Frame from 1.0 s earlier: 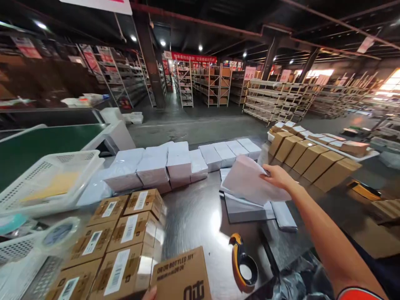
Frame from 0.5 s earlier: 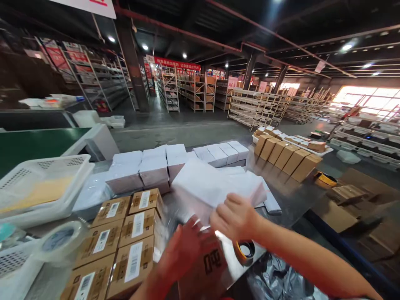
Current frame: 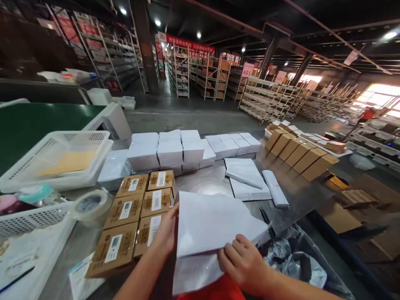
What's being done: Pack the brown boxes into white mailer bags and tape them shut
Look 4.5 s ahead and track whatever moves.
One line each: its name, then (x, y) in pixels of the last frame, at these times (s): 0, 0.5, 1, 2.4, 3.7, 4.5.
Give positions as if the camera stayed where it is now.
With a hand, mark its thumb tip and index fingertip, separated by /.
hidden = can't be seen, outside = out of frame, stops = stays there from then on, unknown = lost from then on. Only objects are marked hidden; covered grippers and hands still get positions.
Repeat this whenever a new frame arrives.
white plastic mailer bag: (211, 233) (227, 231) (225, 230) (260, 135) (220, 148) (212, 205)
left hand: (179, 202)/(188, 206) (204, 260)/(213, 226) (203, 243)/(207, 236) (201, 188)/(205, 189) (197, 162)/(199, 155) (189, 236)/(195, 235)
right hand: (223, 256)/(221, 252) (216, 246)/(216, 251) (218, 246)/(214, 245) (242, 174)/(238, 179) (246, 159)/(242, 150) (239, 222)/(230, 218)

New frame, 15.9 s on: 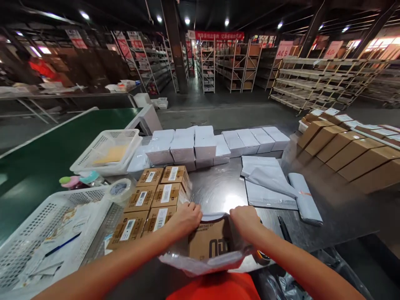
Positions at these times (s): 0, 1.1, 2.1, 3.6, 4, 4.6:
brown cardboard box with large black print: (211, 241) (214, 248) (205, 248) (209, 252) (209, 254) (210, 251)
left hand: (195, 217)/(195, 217) (196, 237)/(195, 237) (170, 242)/(175, 253) (171, 247)/(169, 252) (169, 247)/(167, 253) (166, 244)/(165, 253)

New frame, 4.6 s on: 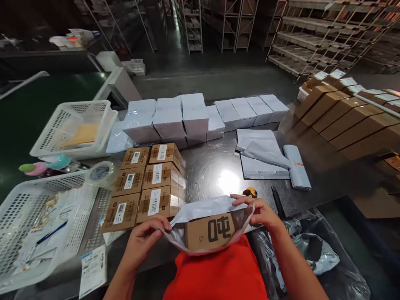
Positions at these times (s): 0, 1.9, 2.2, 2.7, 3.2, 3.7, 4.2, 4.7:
white plastic mailer bag: (209, 223) (208, 226) (209, 223) (205, 194) (206, 195) (207, 194) (209, 186) (206, 186)
yellow and black tape dispenser: (251, 197) (251, 197) (251, 197) (260, 207) (230, 168) (227, 172) (235, 186) (239, 186)
right hand: (252, 222)/(247, 221) (230, 209)/(235, 219) (235, 233)/(229, 217) (253, 219)/(248, 207) (229, 170)/(228, 167) (226, 178)/(224, 173) (231, 185)/(228, 181) (234, 184)/(231, 180)

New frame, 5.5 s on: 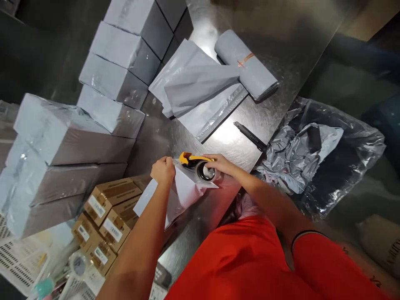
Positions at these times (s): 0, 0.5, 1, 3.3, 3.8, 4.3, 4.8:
white plastic mailer bag: (175, 193) (178, 199) (174, 201) (196, 197) (185, 208) (163, 227) (169, 216)
yellow and black tape dispenser: (200, 166) (203, 185) hidden (230, 185) (219, 184) (207, 183) (195, 182)
left hand: (167, 158)/(171, 160) (159, 158)/(157, 161) (213, 204)/(211, 200) (156, 207)/(163, 206) unknown
right hand: (207, 166)/(202, 158) (207, 184)/(205, 172) unknown

